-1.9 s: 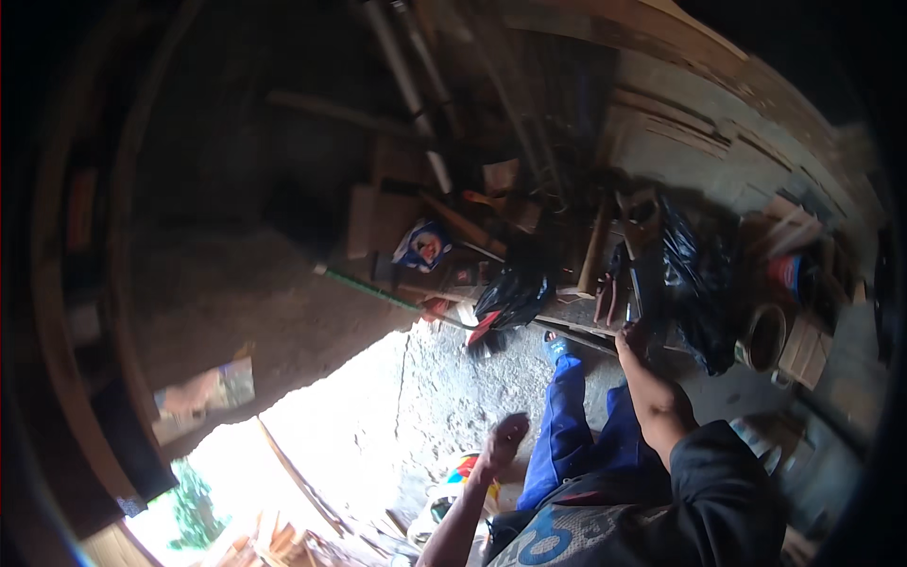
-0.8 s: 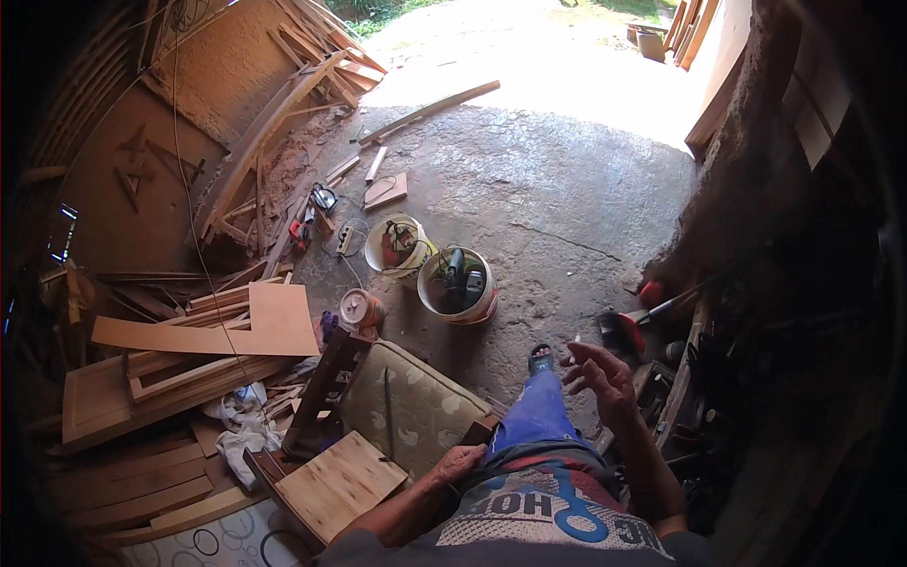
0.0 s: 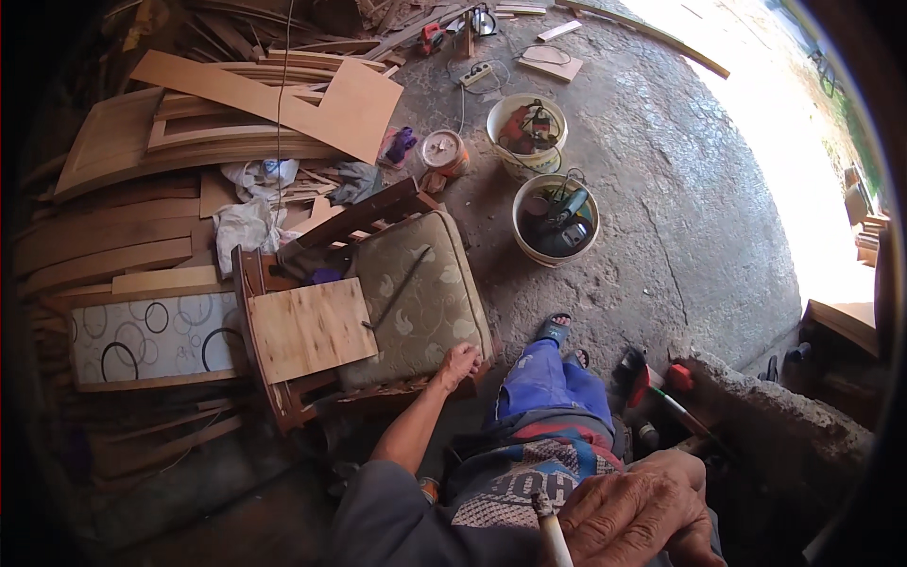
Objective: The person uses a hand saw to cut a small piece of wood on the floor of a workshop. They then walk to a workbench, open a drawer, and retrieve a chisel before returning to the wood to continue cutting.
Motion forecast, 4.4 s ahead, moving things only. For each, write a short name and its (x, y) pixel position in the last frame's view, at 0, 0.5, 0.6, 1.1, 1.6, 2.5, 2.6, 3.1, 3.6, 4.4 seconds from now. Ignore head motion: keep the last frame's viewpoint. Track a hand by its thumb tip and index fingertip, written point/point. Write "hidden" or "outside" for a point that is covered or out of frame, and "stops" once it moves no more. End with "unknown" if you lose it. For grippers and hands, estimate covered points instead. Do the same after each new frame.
dark metal crowbar: (400, 288) (400, 288) (400, 288) (400, 288) (433, 282) (694, 134) (701, 132) (731, 105) (678, 6) outside
left hand: (478, 347)/(479, 356) (439, 312)/(441, 313) (433, 295)/(429, 296) (414, 285)/(418, 292) (451, 295)/(440, 300) (649, 154)/(645, 158) (626, 142)/(623, 145) (604, 45)/(601, 49) (656, 14)/(655, 18) outside
right hand: (722, 566)/outside (603, 272)/(514, 255) (559, 247)/(537, 247) (576, 265)/(575, 275) (581, 227)/(572, 240) (700, 157)/(702, 166) (709, 159)/(714, 165) (739, 133)/(740, 137) (698, 24)/(701, 32) outside

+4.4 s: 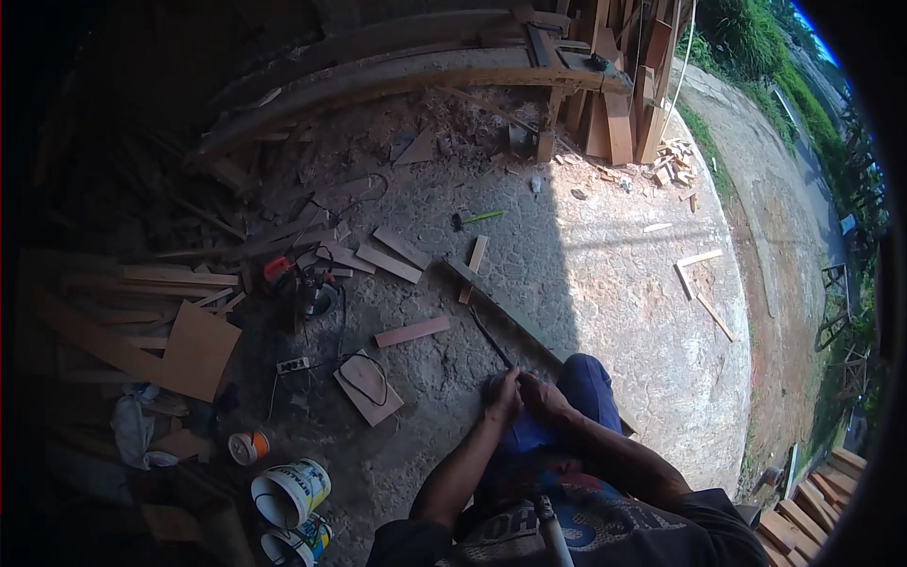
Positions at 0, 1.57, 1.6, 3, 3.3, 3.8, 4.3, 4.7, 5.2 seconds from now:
dark metal crowbar: (495, 344) (470, 273) stops
left hand: (513, 364)/(528, 369) (507, 308)/(496, 316) (506, 308)/(496, 316) (508, 314)/(502, 319) (513, 314)/(509, 320) (509, 300)/(506, 306) (510, 303)/(511, 309) stops
right hand: (524, 388)/(520, 383) (492, 277)/(491, 276) (491, 277)/(491, 277) (500, 302)/(498, 292) (506, 298)/(501, 290) (503, 288)/(499, 283) (506, 288)/(503, 283) stops

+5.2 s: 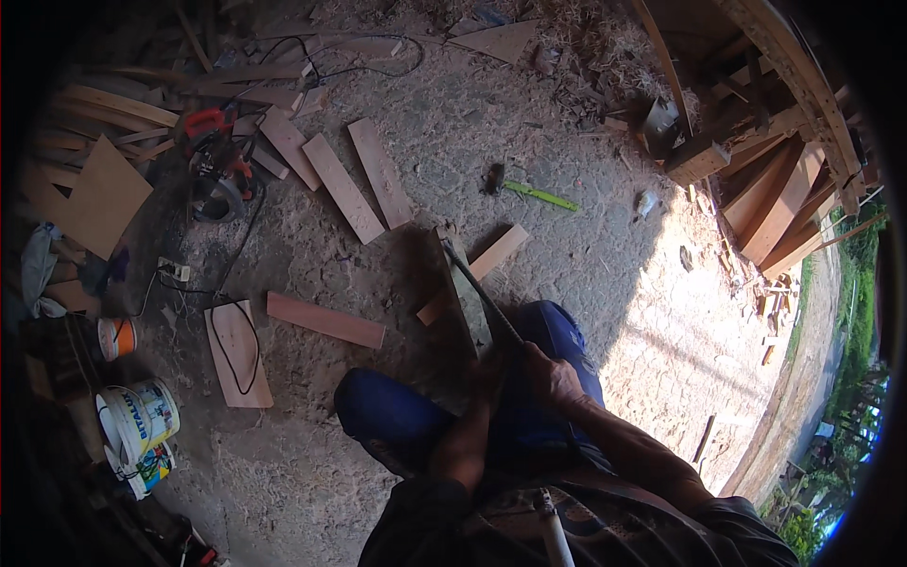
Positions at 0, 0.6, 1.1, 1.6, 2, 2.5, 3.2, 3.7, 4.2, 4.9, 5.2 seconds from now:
dark metal crowbar: (489, 302) (497, 303) (497, 302) (499, 299) (488, 304) (483, 300) (490, 297) (483, 293) (498, 297) (492, 281) (489, 254)
short pale wood block: (268, 162) (268, 162) (268, 162) (268, 162) (268, 162) (268, 162) (268, 162) (273, 154) (346, 236) (418, 308) (426, 301)
left hand: (502, 357)/(498, 354) (509, 349)/(498, 359) (514, 347)/(508, 344) (475, 348)/(468, 338) (449, 294)/(446, 291) (435, 300)/(430, 297) (330, 207)/(316, 203) (303, 162)/(299, 161) (352, 288)/(346, 273) (396, 324)/(398, 305) (402, 319)/(409, 298)
right hand: (529, 372)/(526, 353) (530, 364)/(530, 351) (529, 368)/(530, 357) (525, 361)/(528, 354) (505, 362)/(507, 350) (503, 359)/(498, 347) (518, 362)/(520, 340) (518, 350)/(520, 328) (534, 366)/(538, 338) (534, 300)/(533, 303) (530, 250)/(540, 259)

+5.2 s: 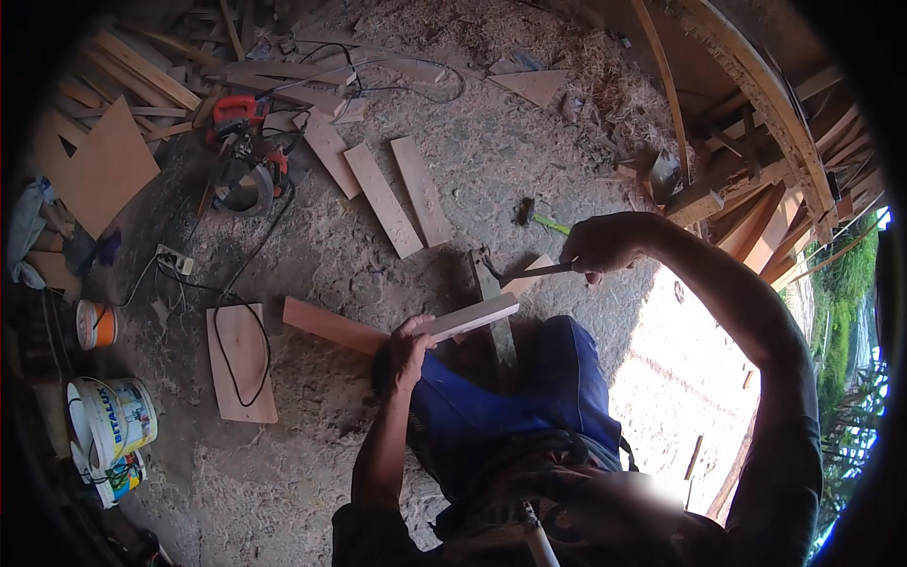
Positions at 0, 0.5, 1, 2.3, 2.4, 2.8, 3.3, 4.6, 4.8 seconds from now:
dark metal crowbar: (539, 271) (547, 280) (534, 278) (548, 283) (544, 287) (536, 301) (525, 294) (491, 318) (490, 290)
short pale wood block: (469, 318) (491, 293) (487, 281) (499, 285) (500, 286) (499, 288) (493, 290) (405, 274) (405, 274)
left hand: (429, 339)/(433, 319) (470, 312)/(464, 300) (458, 290)/(455, 285) (468, 284)/(458, 286) (469, 286)/(459, 287) (470, 291)/(460, 288) (470, 291)/(460, 289) (536, 326)/(540, 327) (500, 317)/(519, 320)
right hand: (579, 267)/(584, 276) (598, 283)/(581, 283) (579, 272)/(559, 278) (595, 295)/(598, 291) (588, 295)/(590, 294) (583, 333)/(574, 321) (572, 310)/(556, 302) (545, 363)/(539, 334) (540, 353)/(537, 326)

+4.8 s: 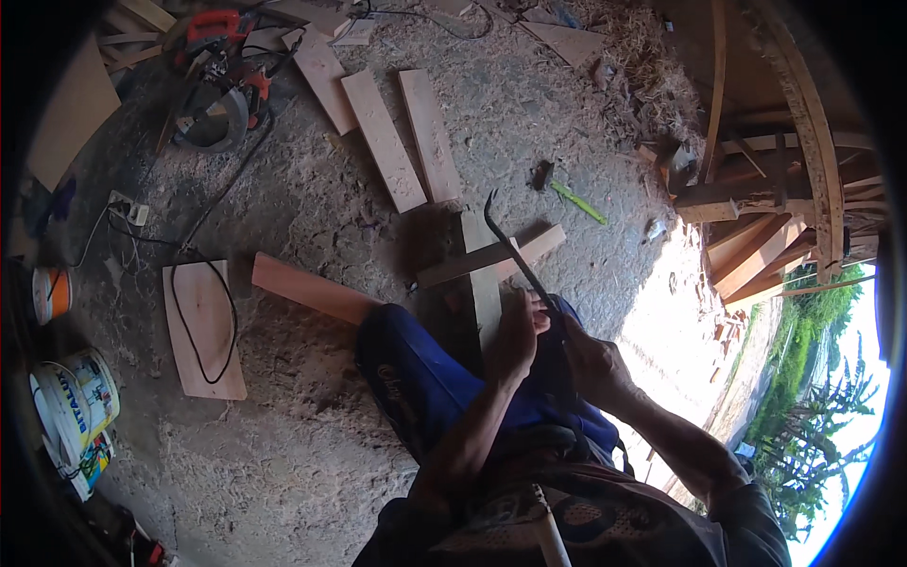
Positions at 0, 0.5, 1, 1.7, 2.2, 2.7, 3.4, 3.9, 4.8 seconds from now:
dark metal crowbar: (523, 266) (547, 253) (557, 268) (572, 270) (578, 291) (580, 297) (570, 275) (576, 273) (612, 319)
short pale wood block: (465, 265) (488, 273) (493, 272) (540, 267) (530, 268) (509, 261) (506, 256) (510, 256) (545, 300)
left hand: (521, 293)/(538, 298) (487, 275)/(453, 245) (476, 277)/(459, 271) (507, 269)/(488, 256) (494, 266)/(480, 245) (488, 261)/(474, 245) (490, 259)/(479, 243) (491, 260)/(480, 245) (666, 339)/(681, 268)
right hand: (571, 348)/(569, 316) (578, 335)/(579, 311) (571, 326)/(568, 315) (576, 318)/(571, 310) (603, 362)/(604, 337) (637, 332)/(625, 317) (617, 273)/(624, 271) (625, 278)/(626, 277) (652, 332)/(643, 328)

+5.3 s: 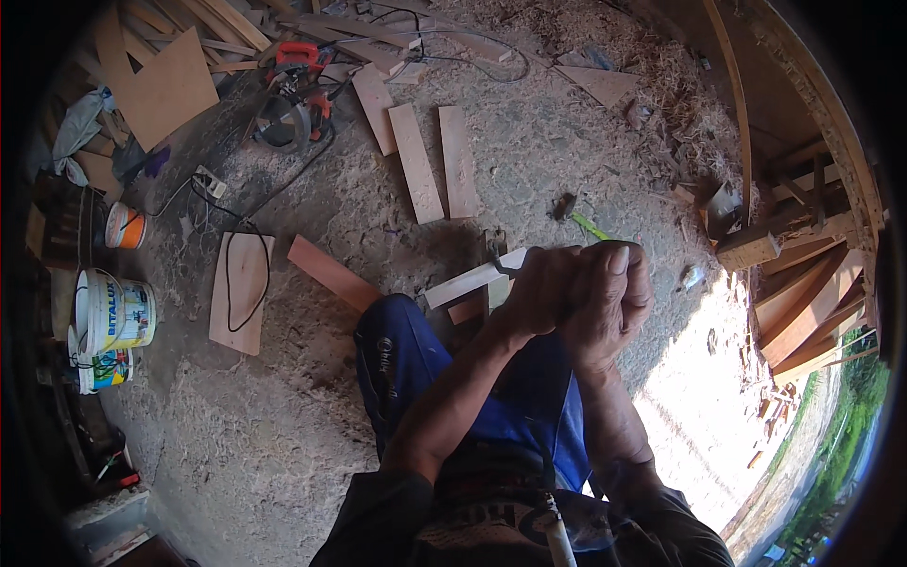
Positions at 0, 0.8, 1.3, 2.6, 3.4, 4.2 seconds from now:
dark metal crowbar: (506, 269) (512, 311) (644, 246) (569, 350) (641, 245) (685, 187)
short pale wood block: (473, 279) (473, 279) (449, 272) (453, 274) (464, 284) (457, 286)
left hand: (583, 294)/(587, 272) (586, 395)/(573, 406) (451, 310)/(432, 300) (488, 311)/(455, 300) (493, 325)/(463, 307) (488, 328)/(459, 308)
right hand: (624, 255)/(587, 263) (570, 366)/(553, 370) (630, 373)/(627, 381) (583, 404)/(587, 403) (633, 283)/(624, 286) (677, 217)/(670, 229)

